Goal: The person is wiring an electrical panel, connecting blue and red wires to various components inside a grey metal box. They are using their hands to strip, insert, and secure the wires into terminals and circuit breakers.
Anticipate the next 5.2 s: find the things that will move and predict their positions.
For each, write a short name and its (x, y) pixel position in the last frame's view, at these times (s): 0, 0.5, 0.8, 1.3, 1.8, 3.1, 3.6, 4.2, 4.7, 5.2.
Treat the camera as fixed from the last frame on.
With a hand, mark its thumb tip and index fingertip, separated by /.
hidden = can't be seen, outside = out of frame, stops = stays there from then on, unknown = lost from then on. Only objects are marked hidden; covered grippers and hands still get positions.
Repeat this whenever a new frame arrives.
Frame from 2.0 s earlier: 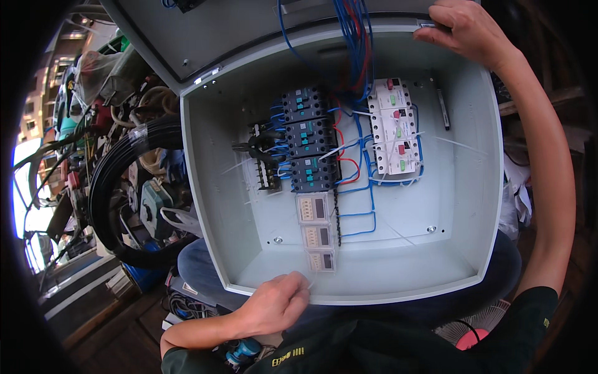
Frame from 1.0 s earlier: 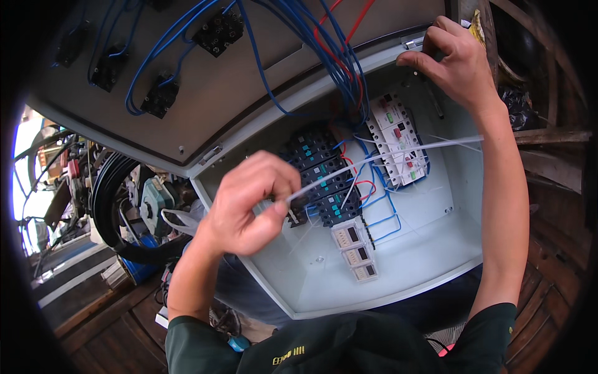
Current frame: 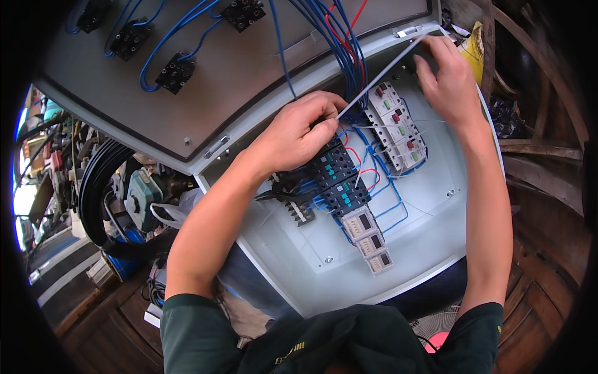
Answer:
white cable tie: (378, 78) (406, 79) (411, 102) (353, 66) (355, 63) (352, 67) (363, 69) (363, 75) (381, 81) (320, 111)
left hand: (335, 123)/(332, 122) (312, 124)/(308, 117) (314, 104)/(309, 107) (336, 97)/(330, 100) (337, 92)/(332, 91) (295, 122)/(294, 118) (297, 124)/(303, 123) (299, 124)/(308, 123) (296, 120)/(301, 119) (298, 114)/(295, 108)
right hand: (421, 58)/(421, 43) (382, 87)/(368, 94) (397, 115)/(384, 121) (350, 89)/(357, 89) (342, 95)/(351, 90) (341, 96)/(342, 90) (347, 93)/(345, 89) (348, 94)/(351, 94) (364, 96)/(377, 106) (328, 119)/(324, 110)

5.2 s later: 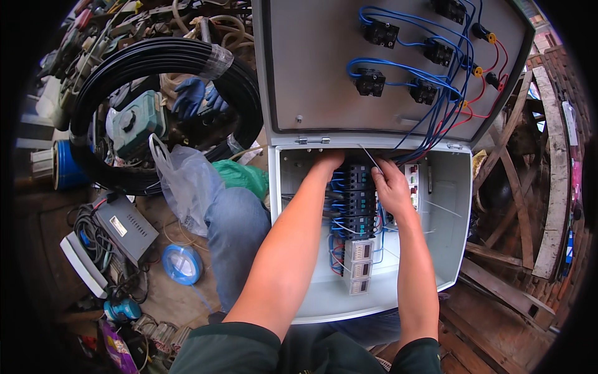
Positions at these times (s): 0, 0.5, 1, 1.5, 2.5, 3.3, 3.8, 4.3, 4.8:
right hand: (376, 170)/(375, 162) (375, 167)/(374, 163) (375, 167)/(373, 162) (368, 162)/(368, 159) (362, 154)/(362, 143) (383, 162)/(384, 165) (391, 160)/(394, 163) (373, 162)/(380, 164) (379, 157)/(379, 165)

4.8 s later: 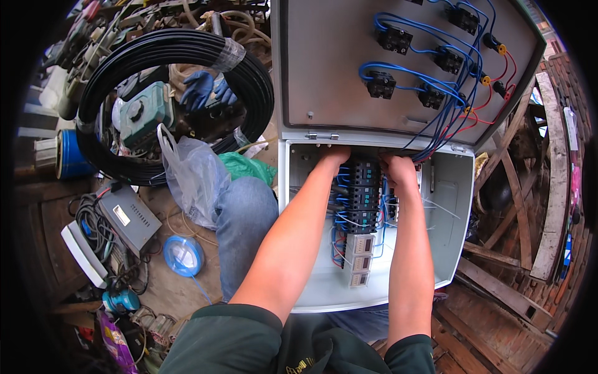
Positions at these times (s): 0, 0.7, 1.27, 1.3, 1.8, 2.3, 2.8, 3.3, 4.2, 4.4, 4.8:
left hand: (344, 141)/(341, 135) (350, 141)/(346, 132) (359, 144)/(356, 140) (361, 144)/(357, 140) (355, 146)/(351, 140) (360, 147)/(355, 138) (362, 147)/(357, 136) (360, 144)/(355, 133) (365, 148)/(363, 135) stops
right hand: (382, 154)/(382, 162) (378, 153)/(385, 156) (380, 158)/(377, 154) (380, 157)/(377, 153) (378, 151)/(376, 145) (371, 148)/(372, 145) (368, 147)/(371, 142) (363, 145)/(367, 140) (375, 144)/(377, 143) (378, 143)/(379, 148) (386, 146)/(383, 148)

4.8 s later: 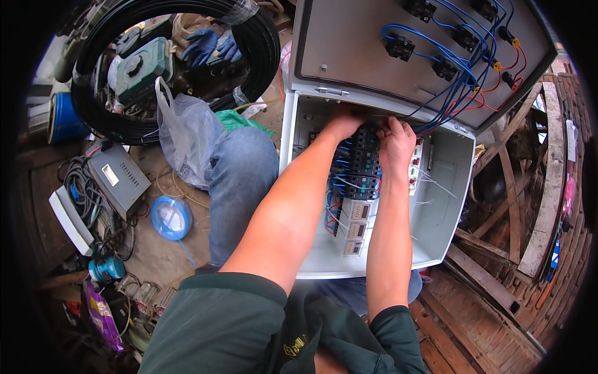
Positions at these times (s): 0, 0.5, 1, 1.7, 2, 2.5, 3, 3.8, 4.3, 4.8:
white cable tie: (376, 117) (374, 113) (370, 118) (365, 106) (363, 112) (354, 131) (345, 145) (356, 141) (366, 143) (360, 143)
white cable tie: hidden hidden hidden hidden hidden hidden hidden (366, 202) (410, 169) (412, 169)
left hand: (369, 117)/(366, 105) (366, 114)/(357, 101) (358, 114)/(354, 103) (366, 118)/(354, 119) (357, 116)/(348, 114) (359, 114)/(353, 115) (352, 120)/(349, 120) (357, 123)/(357, 122) (364, 125)/(363, 124) (361, 121)/(363, 118)
right hand: (391, 116)/(387, 118) (394, 115)/(388, 115) (394, 112)/(389, 115) (281, 186)/(280, 183) (279, 184)/(275, 186) (274, 184)/(274, 185) (275, 193)/(279, 190) (389, 242)/(396, 241) (434, 217)/(441, 212) (435, 200)/(434, 194)

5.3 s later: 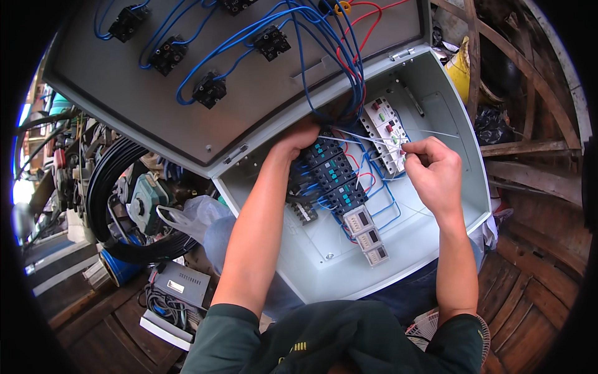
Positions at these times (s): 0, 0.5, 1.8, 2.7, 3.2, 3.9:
white cable tie: (335, 139) (330, 142) (328, 145) (335, 141) (343, 137) (346, 136)
white cable tie: (369, 139) (371, 142) (349, 136) (343, 126) hidden hidden
right hand: (413, 156)/(407, 148) (408, 157)/(403, 149) (364, 155)/(361, 147) (339, 123)/(339, 117) (340, 122)/(337, 119) (337, 118)/(336, 114)

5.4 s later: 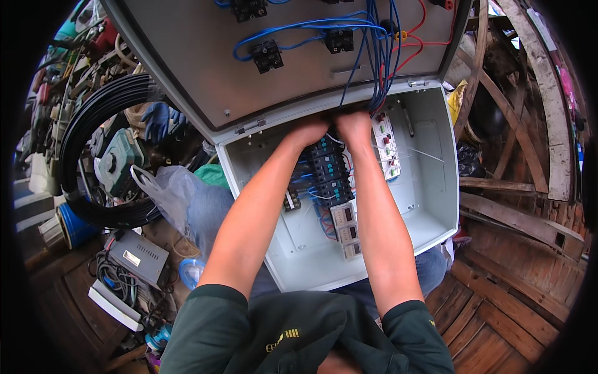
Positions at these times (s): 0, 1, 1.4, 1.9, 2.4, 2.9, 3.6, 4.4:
left hand: (330, 118)/(331, 109) (327, 119)/(330, 109) (330, 116)/(331, 105) (329, 116)/(331, 111) (333, 117)/(334, 110) (334, 116)/(334, 115) (329, 117)/(331, 113) (316, 116)/(313, 115)
right hand: (334, 110)/(341, 107) (331, 109)/(341, 109) (336, 109)/(342, 111) (342, 119)/(344, 113) (345, 116)/(347, 113) (356, 107)/(354, 111) (360, 102)/(357, 107) (418, 139)/(415, 133)

